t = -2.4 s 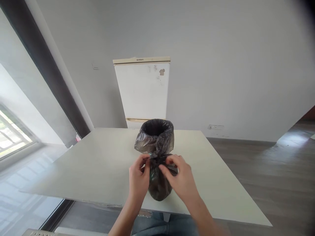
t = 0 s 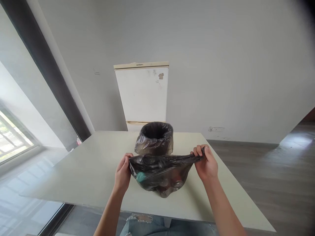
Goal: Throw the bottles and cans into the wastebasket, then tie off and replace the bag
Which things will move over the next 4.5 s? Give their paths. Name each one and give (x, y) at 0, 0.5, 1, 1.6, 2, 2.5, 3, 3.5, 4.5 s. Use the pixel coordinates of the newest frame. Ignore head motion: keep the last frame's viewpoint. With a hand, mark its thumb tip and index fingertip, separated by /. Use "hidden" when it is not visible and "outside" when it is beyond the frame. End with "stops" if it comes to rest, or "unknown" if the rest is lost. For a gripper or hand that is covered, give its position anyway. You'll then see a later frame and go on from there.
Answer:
black plastic bag: (162, 174) (163, 175) (166, 172) (162, 181) (156, 189) (157, 196) (159, 190) (162, 192) (155, 196)
clear water bottle with teal cap: hidden hidden hidden hidden (151, 194) (151, 194) (153, 194) (148, 177) (109, 168)
orange soda can: hidden hidden hidden (170, 183) (170, 183) (172, 189) (175, 181) (176, 179) (177, 180)
left hand: (128, 157)/(133, 159) (126, 163)/(132, 165) (132, 173)/(130, 183) (132, 174)/(138, 166) (125, 173)/(132, 166) (143, 182)/(142, 180) (153, 204)/(151, 189) (144, 190)/(141, 171) (108, 169)/(90, 163)
right hand: (205, 146)/(204, 154) (194, 165)/(198, 164) (203, 163)/(207, 168) (192, 197)/(189, 200) (180, 210)/(169, 199) (173, 191)/(179, 193) (173, 185)/(180, 172) (175, 183)/(182, 172) (175, 184)/(182, 172)

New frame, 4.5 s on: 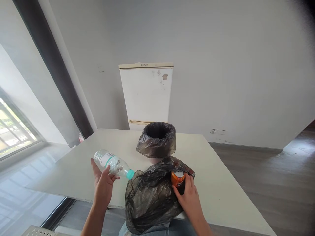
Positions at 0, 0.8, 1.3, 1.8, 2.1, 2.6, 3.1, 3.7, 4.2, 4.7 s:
black plastic bag: (155, 195) (155, 194) (155, 196) (155, 195) (154, 196) (151, 187) (158, 196) stops
clear water bottle with teal cap: (113, 164) (96, 173) (103, 150) (105, 146) stops
orange soda can: (178, 179) (178, 178) (178, 178) (178, 179) (177, 181) (173, 184) (140, 169) (120, 151) stops
left hand: (111, 165)/(94, 158) (114, 170)/(109, 161) (112, 152)/(104, 152) (113, 152)/(101, 151) (119, 156)/(117, 155) (173, 194)/(169, 172) (143, 179)/(128, 160) (123, 149)/(115, 147) (124, 151)/(116, 147) (139, 161)/(140, 161)
right hand: (176, 183)/(182, 172) (175, 183)/(182, 172) (175, 184)/(182, 172) (176, 184)/(182, 174) (174, 186)/(181, 176) (173, 192)/(176, 177) (177, 188)/(173, 177) (178, 188)/(173, 179) (178, 188)/(174, 178) (181, 189)/(176, 185)

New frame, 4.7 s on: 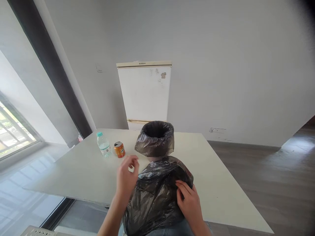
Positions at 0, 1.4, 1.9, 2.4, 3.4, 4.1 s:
black plastic bag: (157, 195) (162, 185) (164, 187) (165, 189) hidden (158, 193)
clear water bottle with teal cap: hidden (165, 187) (146, 216) (117, 197) (75, 169) (89, 162)
left hand: (137, 161)/(138, 161) (162, 192)/(158, 178) (138, 235)/(142, 199) (97, 211)/(110, 185) (81, 165)/(63, 165) (98, 160)/(81, 156)

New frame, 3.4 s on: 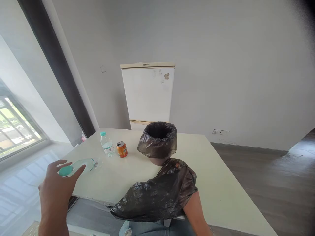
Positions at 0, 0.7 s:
clear water bottle with teal cap: (80, 167) (93, 161)
left hand: (85, 163)/(69, 162) (101, 158)/(85, 154)

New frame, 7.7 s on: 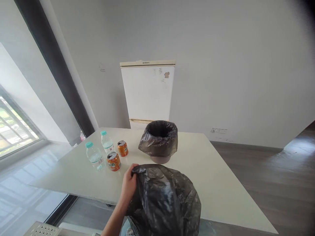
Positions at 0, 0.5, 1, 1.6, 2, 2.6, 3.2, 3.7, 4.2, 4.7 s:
black plastic bag: (165, 200) (161, 193) (162, 204) (175, 192) (182, 179) (186, 181) (179, 176) (183, 182) (179, 178) (176, 175)
left hand: (137, 176)/(141, 170) (136, 167)/(138, 166) (142, 170)/(142, 171) (141, 170)/(141, 165) (139, 166)/(141, 167) (173, 186)/(180, 174) (155, 179)/(156, 188) (175, 169)/(176, 163) (152, 167)/(154, 166) (168, 191)/(173, 187)

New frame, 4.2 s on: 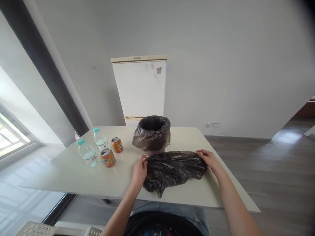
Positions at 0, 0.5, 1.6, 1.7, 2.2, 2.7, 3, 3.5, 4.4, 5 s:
left hand: (146, 161)/(148, 160) (162, 182)/(167, 177) (186, 176)/(180, 153) (183, 174)/(177, 156) (171, 172)/(166, 161) (188, 184)/(182, 159) (182, 180)/(177, 164) (156, 174)/(152, 163) (168, 176)/(169, 168) (178, 177)/(177, 163)
right hand: (196, 152)/(196, 153) (197, 161)/(199, 166) (184, 176)/(178, 152) (182, 175)/(178, 153) (187, 168)/(182, 157) (187, 182)/(179, 159) (187, 180)/(181, 160) (191, 179)/(186, 161) stops

